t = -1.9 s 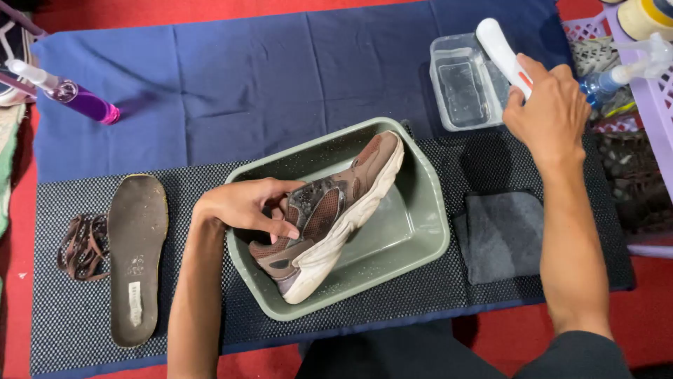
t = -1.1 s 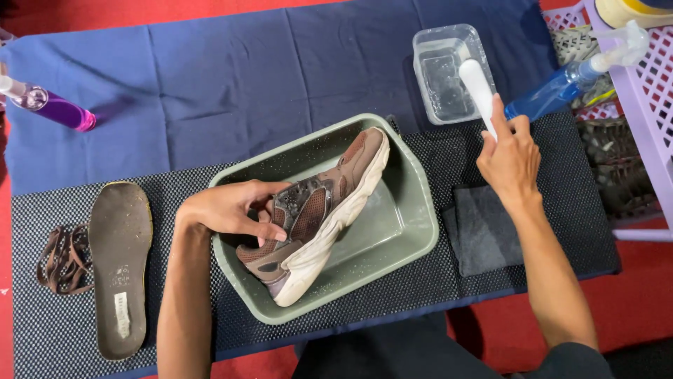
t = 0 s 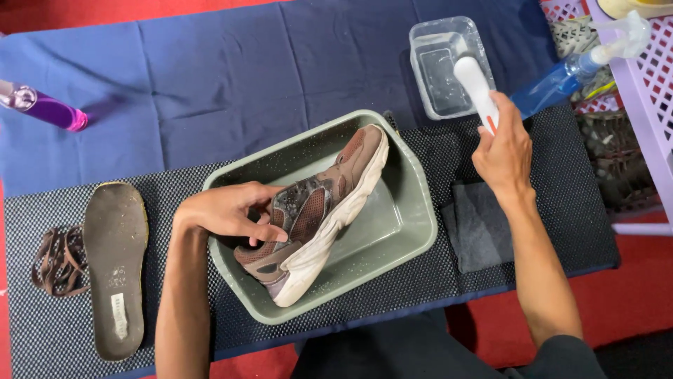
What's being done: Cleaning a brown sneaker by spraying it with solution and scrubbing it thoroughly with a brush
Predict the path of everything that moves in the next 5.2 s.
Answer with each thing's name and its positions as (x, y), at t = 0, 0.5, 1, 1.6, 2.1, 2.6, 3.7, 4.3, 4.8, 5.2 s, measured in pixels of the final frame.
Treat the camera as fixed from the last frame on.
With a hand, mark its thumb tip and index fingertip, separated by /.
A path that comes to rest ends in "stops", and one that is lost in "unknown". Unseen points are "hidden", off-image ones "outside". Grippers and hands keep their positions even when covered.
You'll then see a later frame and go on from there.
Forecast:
brown sneaker: (313, 214) (317, 213) (347, 214) (339, 217) (339, 218) (336, 220) (336, 222) (342, 221) (336, 222) (337, 224)
white scrub brush: (488, 111) (484, 113) (490, 110) (391, 170) (408, 142) (382, 152) (376, 153) (377, 140) (372, 161) (374, 144)
left hand: (280, 239)/(297, 223) (288, 242)/(290, 225) (328, 247)/(334, 216) (321, 252)/(343, 212) (320, 252)/(333, 222) (318, 268)/(321, 225) (319, 264)/(323, 222) stops
right hand: (480, 126)/(492, 91) (477, 126)/(485, 86) (479, 120)/(489, 86) (355, 205)/(365, 180) (361, 149)/(391, 153) (344, 162)/(368, 163) (339, 162)/(363, 167) (336, 144)/(363, 153) (333, 172)/(359, 178) (330, 149)/(360, 157)

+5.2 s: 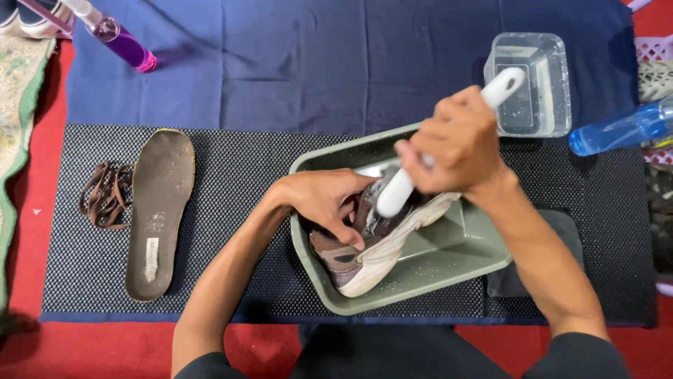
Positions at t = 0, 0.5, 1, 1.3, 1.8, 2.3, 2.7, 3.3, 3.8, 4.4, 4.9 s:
white scrub brush: (447, 144) (450, 148) (449, 149) (451, 137) (457, 147) (456, 161) (470, 131) (459, 144) (478, 137) (470, 147) (473, 151)
left hand: (359, 249)/(373, 210) (362, 248)/(375, 208) (363, 253)/(363, 210) (361, 254)/(359, 211) (364, 251)/(383, 203) (361, 255)/(399, 190) (362, 252)/(404, 192) (363, 247)/(409, 186) (363, 250)/(404, 198) (362, 252)/(405, 189) (357, 256)/(401, 195)
right hand: (400, 140)/(427, 155) (407, 143)/(435, 158) (404, 143)/(428, 159) (407, 129)/(431, 150) (416, 144)/(440, 158) (414, 162)/(438, 175) (425, 125)/(449, 143) (414, 141)/(441, 157) (431, 131)/(455, 148) (426, 144)/(452, 158) (426, 142)/(449, 159)

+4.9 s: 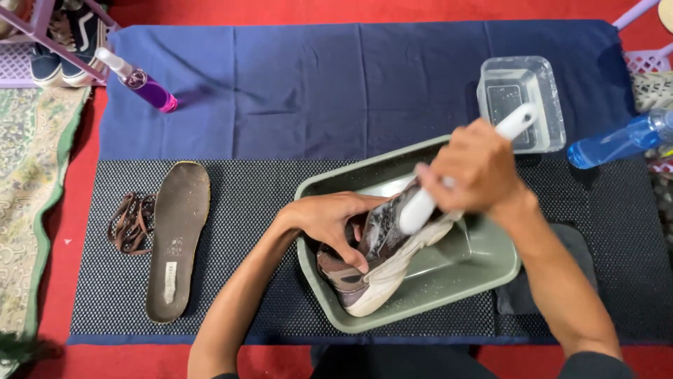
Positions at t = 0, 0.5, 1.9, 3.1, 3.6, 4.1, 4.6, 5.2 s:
white scrub brush: (465, 171) (475, 161) (466, 169) (488, 186) (469, 203) (464, 206) (448, 212) (455, 189)
left hand: (360, 273)/(401, 214) (362, 271)/(404, 214) (364, 271)/(407, 214) (369, 267)/(364, 239) (366, 269)/(352, 237) (369, 264)/(361, 237) (367, 263)/(368, 237) (363, 263)/(362, 235)
right hand: (420, 165)/(443, 179) (430, 155)/(456, 172) (424, 166)/(450, 179) (441, 184)/(467, 198) (420, 207)/(444, 217) (410, 213)/(431, 219) (395, 218)/(419, 227) (405, 192)/(432, 203)

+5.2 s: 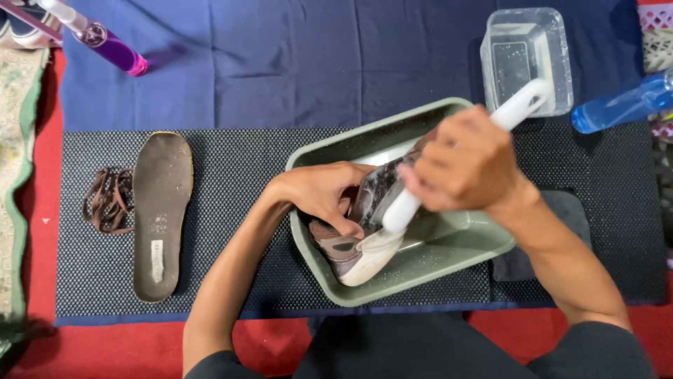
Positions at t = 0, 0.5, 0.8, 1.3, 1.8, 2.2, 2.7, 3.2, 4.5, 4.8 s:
white scrub brush: (462, 157) (461, 167) (471, 162) (481, 158) (485, 160) (490, 158) (488, 127) (478, 111) (462, 117) (465, 123)
left hand: (362, 238)/(360, 208) (362, 239)/(367, 208) (364, 240)/(371, 206) (362, 236)/(370, 205) (362, 235)/(378, 200) (363, 237)/(376, 205) (358, 240)/(364, 211) (358, 235)/(369, 217) (358, 238)/(366, 214) (359, 241)/(379, 207)
right hand: (407, 161)/(436, 172) (411, 174)/(433, 179) (414, 163)/(440, 175) (430, 157)/(448, 167) (427, 160)/(448, 171) (429, 155)/(451, 167) (430, 124)/(455, 138) (425, 105)/(443, 128) (419, 114)/(442, 131) (422, 121)/(449, 138)

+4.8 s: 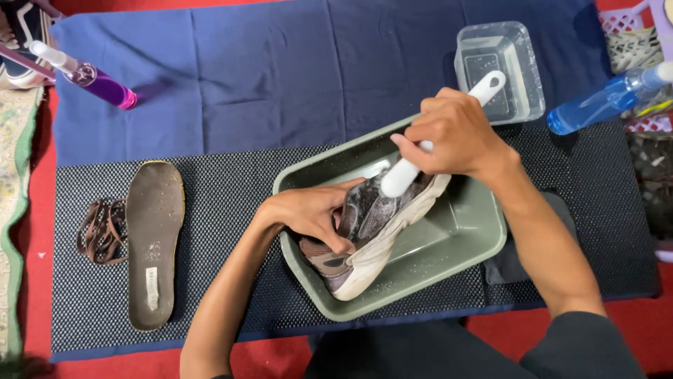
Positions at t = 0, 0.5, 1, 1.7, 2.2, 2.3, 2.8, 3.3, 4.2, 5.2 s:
white scrub brush: (441, 135) (438, 132) (436, 135) (434, 137) (424, 137) (420, 147) (417, 161) (415, 161) (425, 156) (454, 158)
left hand: (348, 255)/(366, 220) (348, 255)/(366, 217) (352, 253)/(375, 207) (349, 252)/(376, 205) (350, 251)/(377, 200) (348, 247)/(373, 198) (350, 250)/(375, 198) (346, 246)/(366, 200) (351, 248)/(368, 203) (351, 247)/(372, 197)
right hand: (400, 135)/(427, 150) (397, 134)/(422, 148) (392, 138)/(419, 152) (392, 137)/(417, 149) (382, 140)/(409, 151) (380, 157)/(409, 163) (369, 170)/(399, 175) (370, 162)/(397, 172) (378, 154)/(404, 167) (404, 149)/(429, 161)

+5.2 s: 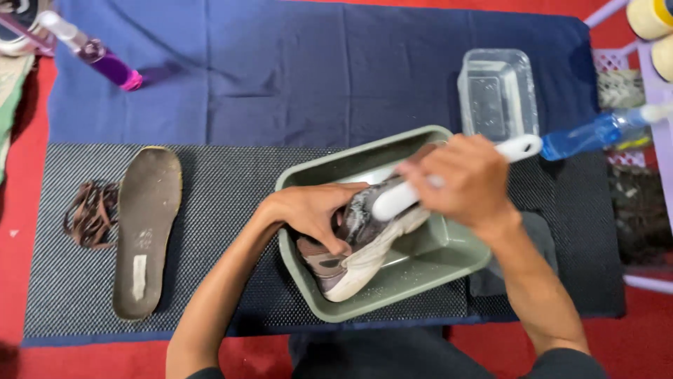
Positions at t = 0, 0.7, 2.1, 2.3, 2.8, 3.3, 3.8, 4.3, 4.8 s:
white scrub brush: (453, 177) (551, 143) (429, 189) (436, 178) (452, 179) (460, 174) (469, 162) (451, 186) (453, 191)
left hand: (347, 253)/(370, 206) (345, 254)/(379, 208) (344, 254)/(376, 208) (341, 255)/(373, 206) (345, 252)/(357, 215) (347, 255)/(354, 219) (340, 246)/(367, 202) stops
right hand: (407, 163)/(429, 178) (516, 124)/(537, 118) (368, 201)/(397, 209) (375, 184)/(402, 196) (388, 181)/(417, 196) (393, 175)/(419, 188) (407, 168)/(432, 177) (394, 185)/(411, 194) (390, 187)/(401, 197)

